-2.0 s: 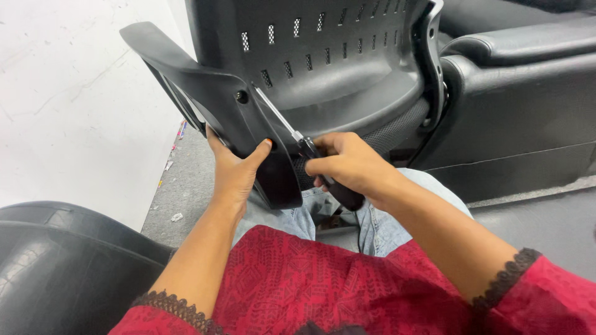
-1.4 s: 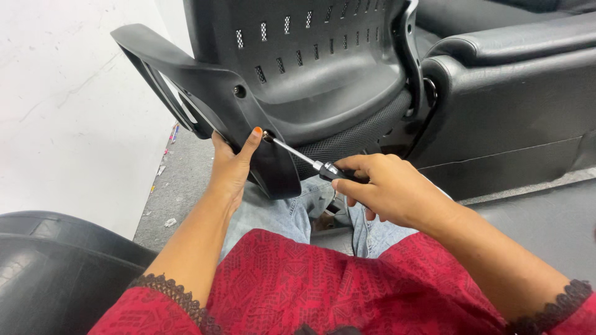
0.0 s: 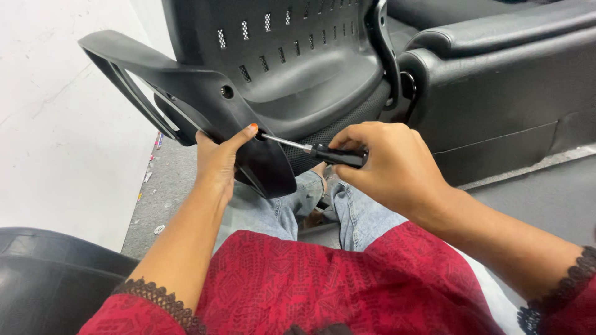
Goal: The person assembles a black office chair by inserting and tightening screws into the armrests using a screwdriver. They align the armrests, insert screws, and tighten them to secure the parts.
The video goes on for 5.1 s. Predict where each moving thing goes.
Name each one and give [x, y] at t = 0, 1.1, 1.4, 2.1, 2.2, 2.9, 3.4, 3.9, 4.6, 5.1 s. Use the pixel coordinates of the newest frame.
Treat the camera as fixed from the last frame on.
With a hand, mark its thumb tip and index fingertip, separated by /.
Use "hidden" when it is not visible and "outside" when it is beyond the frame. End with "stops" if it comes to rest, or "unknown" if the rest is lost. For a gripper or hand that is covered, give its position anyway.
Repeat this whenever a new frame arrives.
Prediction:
black-handled screwdriver: [317, 151] [313, 134] [310, 140] [312, 135] [308, 137] [311, 151] [304, 149] [312, 148] [304, 157] [307, 152]
black office chair: [291, 74] [288, 59] [287, 57] [285, 60] [285, 60] [285, 60] [285, 56] [283, 56] [284, 57] [283, 61]
small metal screw: [259, 134] [261, 124] [260, 123] [258, 124] stops
left hand: [254, 129]/[222, 122] [256, 116]/[215, 115] [254, 116]/[216, 116] [248, 118]/[217, 119] [247, 119]/[217, 119] [249, 117]/[220, 121] [249, 116]/[218, 120] [249, 116]/[215, 123] [247, 116]/[214, 125] [244, 118]/[214, 120]
right hand: [337, 168]/[335, 144] [333, 152]/[332, 131] [327, 148]/[330, 151] [338, 153]/[338, 129] [328, 154]/[331, 131] [333, 181]/[334, 154] [325, 173]/[320, 149] [331, 141]/[318, 158] [321, 158]/[322, 174] [325, 191]/[329, 155]

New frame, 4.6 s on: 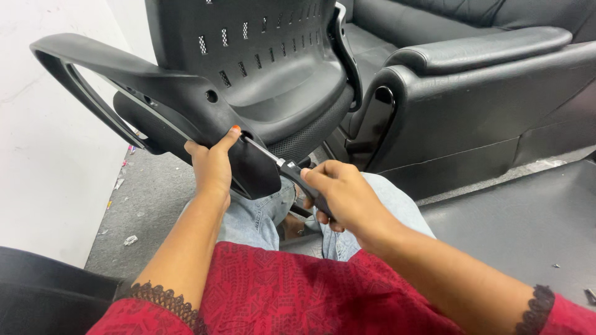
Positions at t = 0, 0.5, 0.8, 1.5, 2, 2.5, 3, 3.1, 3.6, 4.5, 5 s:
black-handled screwdriver: [291, 171] [293, 166] [295, 162] [285, 172] [269, 179] [277, 168] [284, 169] [280, 164] [281, 162] [282, 168] [277, 165]
black office chair: [272, 74] [271, 78] [271, 78] [266, 83] [265, 83] [266, 84] [264, 84] [267, 84] [265, 84] [265, 82] [266, 87]
small metal screw: [244, 136] [243, 140] [242, 139] [230, 142] [229, 142] [228, 142] [229, 142] [231, 141] [231, 141] [232, 142] [236, 142]
left hand: [235, 129]/[201, 137] [232, 132]/[201, 133] [232, 133]/[199, 134] [218, 134]/[197, 138] [217, 134]/[196, 136] [219, 134]/[201, 137] [219, 135]/[195, 140] stops
right hand: [307, 172]/[307, 187] [310, 204]/[315, 169] [311, 187]/[315, 162] [308, 169]/[308, 182] [279, 184]/[282, 175] [296, 202]/[299, 162] [301, 158]/[291, 173] [293, 187]/[301, 163] [302, 169]/[302, 163] [297, 193]/[304, 168] [291, 181]/[297, 176]

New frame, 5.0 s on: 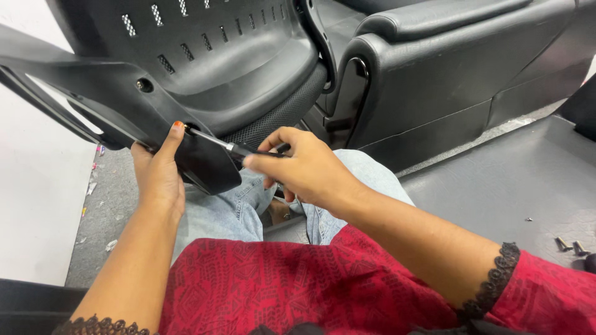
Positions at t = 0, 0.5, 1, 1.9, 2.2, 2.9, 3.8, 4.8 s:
black-handled screwdriver: [238, 151] [239, 146] [240, 150] [238, 155] [240, 150] [229, 160] [238, 146] [242, 152]
left hand: [180, 127]/[157, 125] [178, 126]/[153, 123] [177, 126]/[153, 124] [173, 127]/[154, 128] [171, 114]/[146, 123] [166, 101]/[140, 122] [171, 107]/[142, 123] [174, 109]/[145, 125]
right hand: [254, 166]/[263, 160] [257, 161]/[258, 140] [267, 191]/[268, 152] [254, 167]/[256, 153] [262, 177]/[255, 146] [240, 177]/[242, 154] [257, 160]/[253, 129] [264, 176]/[268, 145]

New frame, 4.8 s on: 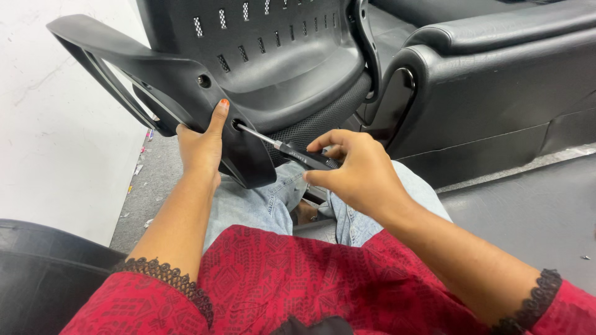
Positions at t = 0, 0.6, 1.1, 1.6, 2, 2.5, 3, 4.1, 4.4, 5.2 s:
left hand: [227, 105]/[198, 118] [225, 105]/[196, 121] [223, 103]/[194, 117] [224, 103]/[197, 118] [223, 103]/[197, 117] [223, 103]/[196, 119] [223, 109]/[200, 117] [232, 124]/[197, 112] stops
right hand: [306, 177]/[312, 147] [297, 183]/[305, 153] [301, 160]/[315, 151] [300, 148]/[306, 159] [297, 172]/[301, 143] [290, 171]/[290, 150] [291, 186]/[293, 154] [299, 180]/[297, 148] [298, 154]/[300, 144] [298, 166]/[306, 153]

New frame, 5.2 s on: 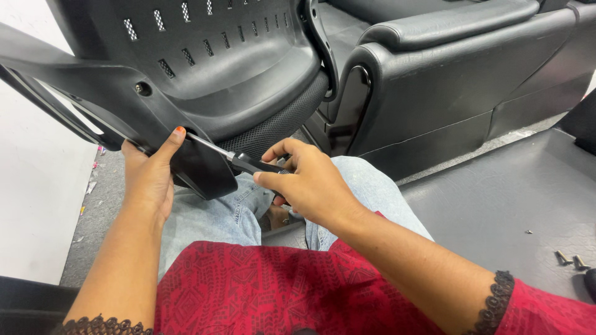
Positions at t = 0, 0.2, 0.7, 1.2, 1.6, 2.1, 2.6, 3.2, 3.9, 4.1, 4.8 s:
left hand: [183, 134]/[150, 125] [183, 133]/[149, 125] [185, 133]/[154, 124] [180, 133]/[154, 128] [178, 132]/[153, 126] [180, 134]/[154, 128] [179, 134]/[155, 126] [174, 128]/[157, 129] stops
right hand: [258, 178]/[266, 163] [258, 173]/[264, 165] [252, 204]/[257, 168] [262, 198]/[264, 161] [257, 187]/[261, 161] [254, 191]/[256, 165] [251, 193]/[244, 159] [242, 188]/[244, 166] [244, 181]/[243, 179] [251, 209]/[257, 172] [253, 197]/[271, 163]

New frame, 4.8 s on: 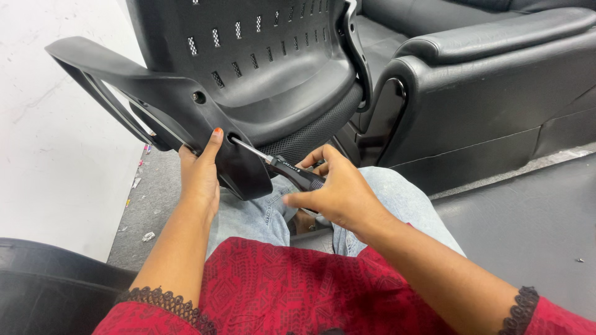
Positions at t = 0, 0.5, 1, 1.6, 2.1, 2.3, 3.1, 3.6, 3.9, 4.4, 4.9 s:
black-handled screwdriver: [278, 165] [282, 163] [277, 169] [277, 168] [279, 169] [280, 169] [303, 163] [312, 161] [314, 162] [323, 159] [355, 171]
black office chair: [267, 81] [268, 82] [270, 82] [269, 82] [269, 83] [270, 81] [238, 99] [229, 100] [229, 100] [220, 97] [217, 95]
left hand: [219, 133]/[202, 135] [220, 133]/[202, 133] [219, 133]/[204, 135] [219, 133]/[202, 134] [220, 134]/[202, 133] [219, 132]/[204, 132] [138, 153]/[110, 155] [252, 148]/[257, 152] [256, 131]/[263, 148] [236, 135]/[245, 149] [323, 149]/[329, 153]
right hand: [287, 199]/[304, 168] [301, 174]/[308, 172] [290, 200]/[291, 173] [286, 194]/[290, 171] [286, 193]/[289, 174] [288, 195]/[292, 172] [313, 189]/[315, 165] [318, 186]/[322, 168] [322, 185]/[326, 169] [330, 182]/[336, 165] [365, 196]/[363, 176]

